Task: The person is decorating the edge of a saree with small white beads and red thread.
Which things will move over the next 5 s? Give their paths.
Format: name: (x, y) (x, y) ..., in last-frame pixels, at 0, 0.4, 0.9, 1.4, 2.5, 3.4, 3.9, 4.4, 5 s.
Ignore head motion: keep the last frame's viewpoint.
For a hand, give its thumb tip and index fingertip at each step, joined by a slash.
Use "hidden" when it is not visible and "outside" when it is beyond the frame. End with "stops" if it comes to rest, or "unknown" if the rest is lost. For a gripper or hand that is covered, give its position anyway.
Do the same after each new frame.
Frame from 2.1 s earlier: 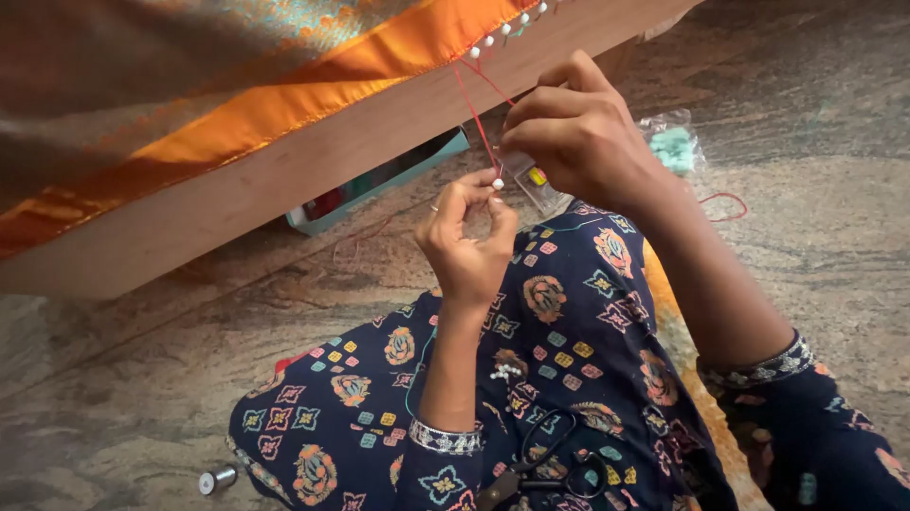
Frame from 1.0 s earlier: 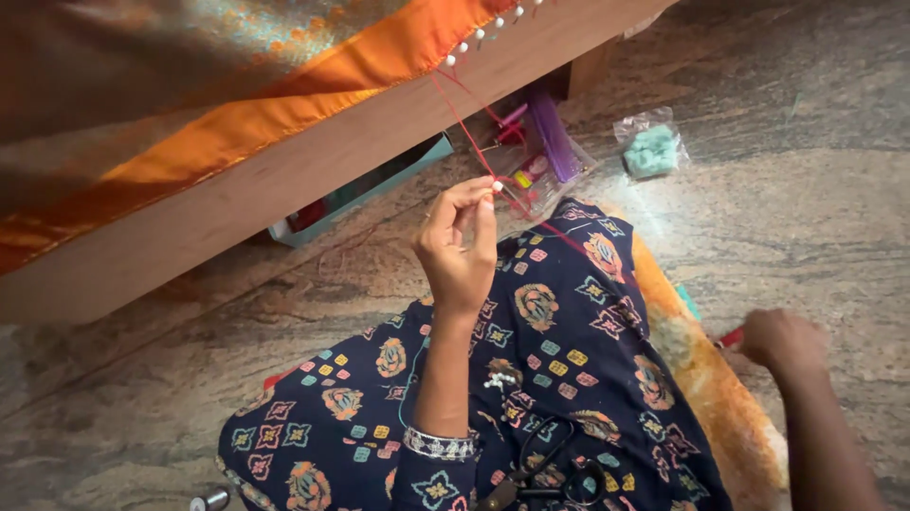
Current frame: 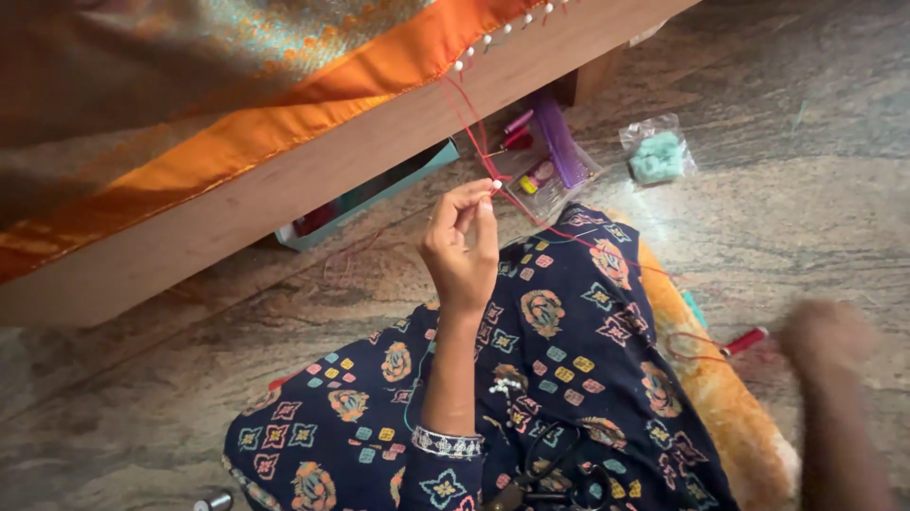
small white bead: (496, 185) (498, 159) (450, 60) (430, 74) stops
red thread: (523, 209) (501, 162) (562, 224) (495, 157) (486, 181) (463, 85) (458, 123) (447, 134) (474, 180)
left hand: (485, 201)/(487, 194) (492, 190)/(493, 183) (462, 99)/(463, 94) (465, 126)/(469, 131) (440, 46)/(457, 92) (451, 82)/(459, 84) (442, 137)/(443, 138) (440, 137)/(442, 152) (413, 59)/(438, 71)
right hand: (792, 330)/(804, 329) (539, 214)/(531, 185) (660, 305)/(635, 293) (472, 116)/(458, 111) (478, 109)/(461, 95) (475, 102)/(470, 82) (484, 106)/(479, 106) (480, 100)/(479, 108) (484, 109)/(467, 99)

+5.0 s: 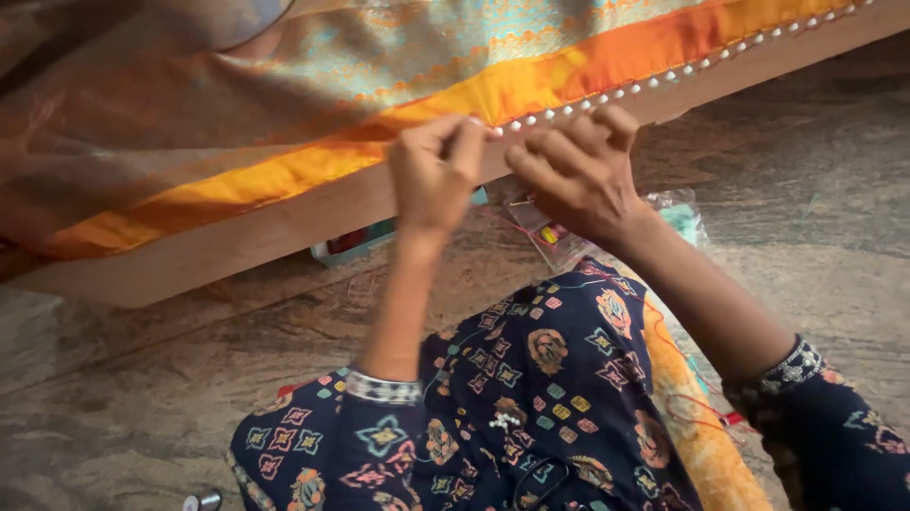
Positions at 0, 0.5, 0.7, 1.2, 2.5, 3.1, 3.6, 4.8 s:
red thread: (512, 224) (516, 159) (499, 144) (521, 172) (519, 211) (523, 218) (524, 219) (525, 229)
thin metal needle: hidden hidden hidden (531, 278) (582, 166) (584, 150) (597, 148) (538, 154)
left hand: (474, 116)/(492, 127) (494, 164)/(495, 165) (505, 172)/(492, 164) (527, 273)/(531, 265) (495, 166)/(499, 169) (494, 155)/(499, 154) (488, 151)/(494, 146) (494, 176)/(508, 171)
right hand: (527, 163)/(515, 154) (544, 157)/(536, 157) (585, 152)/(585, 137) (581, 236)/(576, 235) (587, 181)/(584, 170) (584, 175)/(582, 170) (593, 174)/(593, 170) (538, 154)/(546, 150)

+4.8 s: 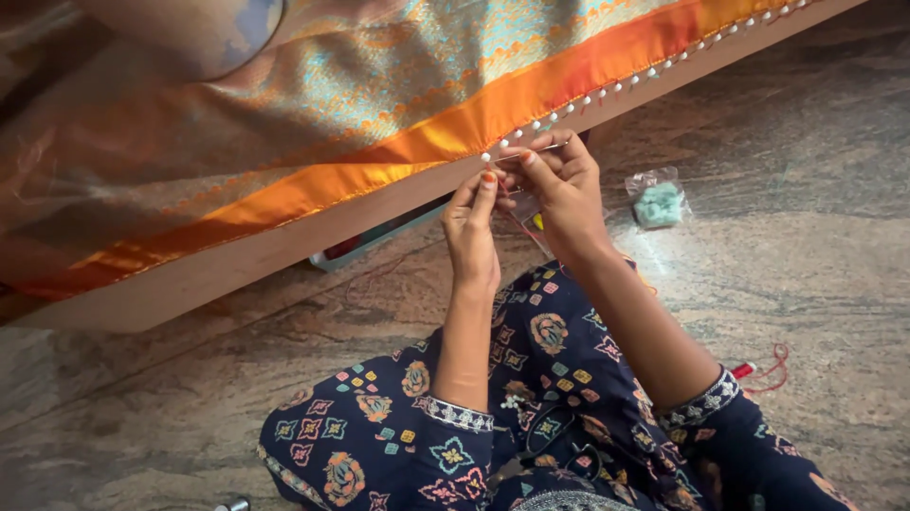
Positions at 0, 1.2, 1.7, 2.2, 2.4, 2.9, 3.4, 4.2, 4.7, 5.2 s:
red thread: (522, 227) (519, 227) (491, 176) (484, 174) (492, 177) (503, 256) (512, 180) (525, 230) (506, 146) (507, 169)
thin metal needle: (529, 152) (519, 162) (491, 161) hidden hidden hidden (528, 197) hidden hidden hidden
left hand: (487, 177)/(500, 171) (486, 179)/(499, 176) (474, 184)/(483, 182) (475, 187)/(482, 196) (468, 185)/(473, 193) (461, 181)/(469, 189) (493, 193)/(496, 194) (510, 162)/(508, 151) (498, 154)/(503, 153) (503, 178)/(497, 160)
right hand: (529, 152)/(537, 147) (517, 166)/(521, 160) (509, 158)/(503, 161) (503, 169)/(503, 165) (544, 205)/(548, 204) (533, 281)/(529, 273) (535, 184)/(528, 174) (523, 143)/(517, 141) (514, 136)/(519, 127) (516, 176)/(517, 170)

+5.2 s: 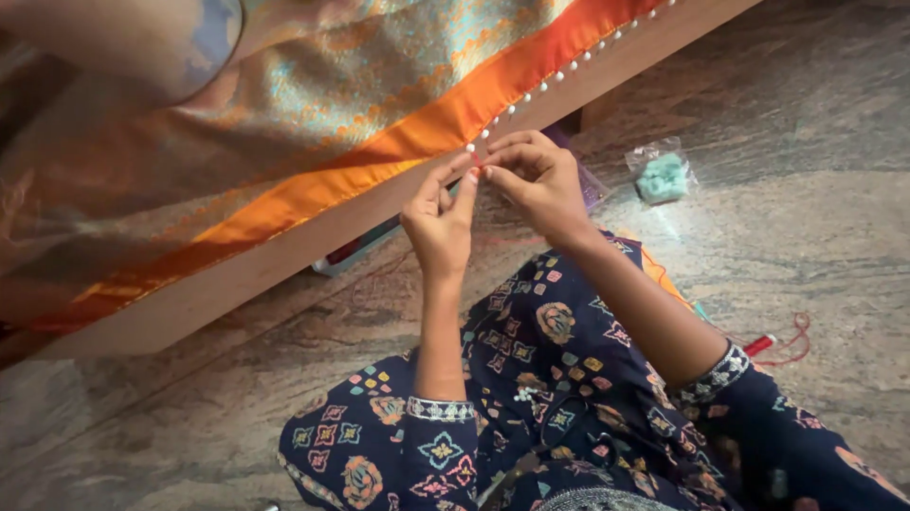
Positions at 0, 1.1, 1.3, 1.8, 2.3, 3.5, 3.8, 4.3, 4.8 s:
red thread: (478, 166) (479, 167) (484, 171) (482, 180) (469, 172) (507, 234) (505, 237) (501, 237) (474, 175)
left hand: (473, 176)/(466, 158) (469, 170)/(467, 167) (475, 174)/(473, 175) (471, 188)/(474, 191) (459, 179)/(460, 178) (474, 164)/(468, 158) (475, 158)/(472, 152) (469, 162)/(471, 161) (463, 203)/(463, 200)
right hand: (488, 172)/(488, 166) (499, 146)/(489, 153) (496, 165)/(495, 167) (499, 179)/(497, 169) (496, 159)/(493, 166) (487, 153)/(484, 152) (494, 138)/(489, 139) (483, 163)/(483, 148) (489, 177)/(486, 175)

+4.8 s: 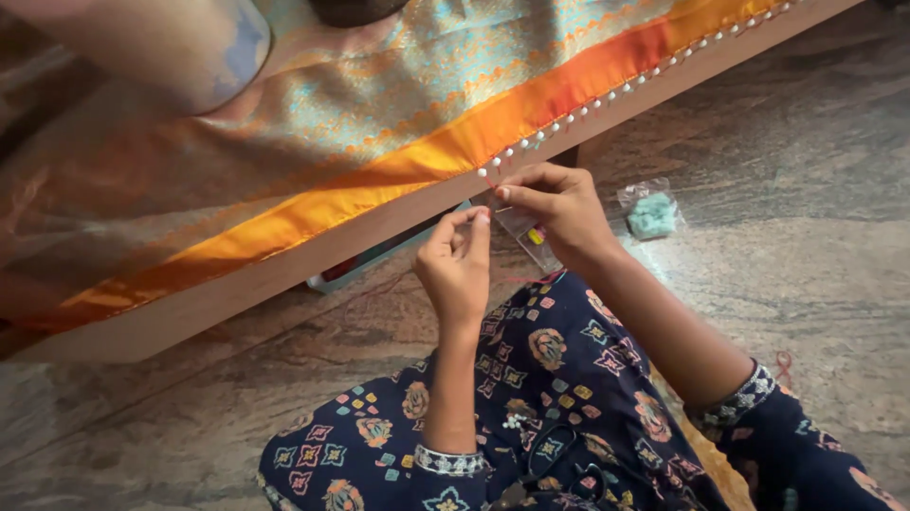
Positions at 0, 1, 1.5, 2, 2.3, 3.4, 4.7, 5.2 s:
red thread: (492, 189) (494, 195) (508, 250) (517, 219) (486, 170) (514, 239) (508, 250) (511, 227)
black-handled scissors: (533, 480) (533, 480) (533, 480) (548, 493) (548, 493) (690, 196) (654, 218) (587, 464)
left hand: (481, 214)/(481, 212) (487, 211)/(486, 216) (482, 193)/(469, 179) (478, 171)/(478, 165) (484, 170)/(484, 165) (495, 181)/(500, 182) (481, 188)/(482, 184) (486, 166)/(483, 166)
right hand: (507, 191)/(503, 189) (502, 172)/(496, 178) (532, 235)/(534, 224) (582, 483)/(564, 463) (576, 488)/(576, 473) (705, 243)/(734, 220) (674, 261)/(681, 237) (632, 493)/(640, 457)

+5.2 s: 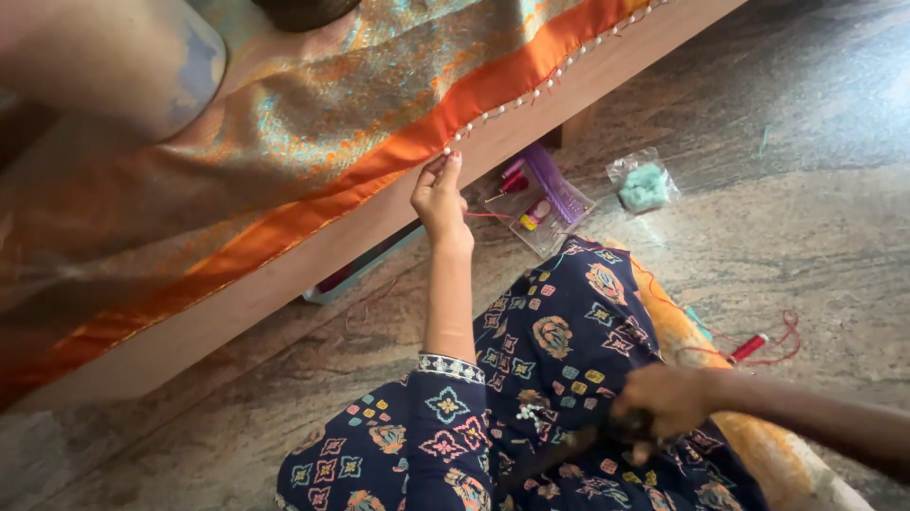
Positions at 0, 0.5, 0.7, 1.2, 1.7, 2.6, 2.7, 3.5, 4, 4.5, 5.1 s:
red thread: (488, 216) (487, 230) (487, 227) (499, 235) (494, 236) (480, 252) (476, 281) (560, 353) (558, 347) (554, 357) (456, 274)
black-handled scissors: (583, 440) (571, 472) (567, 464) stops
left hand: (455, 158)/(452, 158) (457, 167)/(450, 156) (453, 164)/(453, 160) (465, 185)/(463, 179) (465, 181)/(467, 179) (444, 204)/(445, 205) (417, 219)/(413, 220) outside (416, 368)/(417, 357) (518, 366)/(511, 367) (442, 275)/(450, 264)
right hand: (635, 463)/(640, 427) (639, 473)/(627, 449) (567, 403)/(577, 392) (483, 184)/(474, 173) (477, 168)/(473, 168) (483, 232)/(465, 222) (512, 305)/(502, 308) (678, 260)/(668, 258) (583, 212)/(579, 211) (600, 197)/(596, 194) (468, 270)/(458, 255)

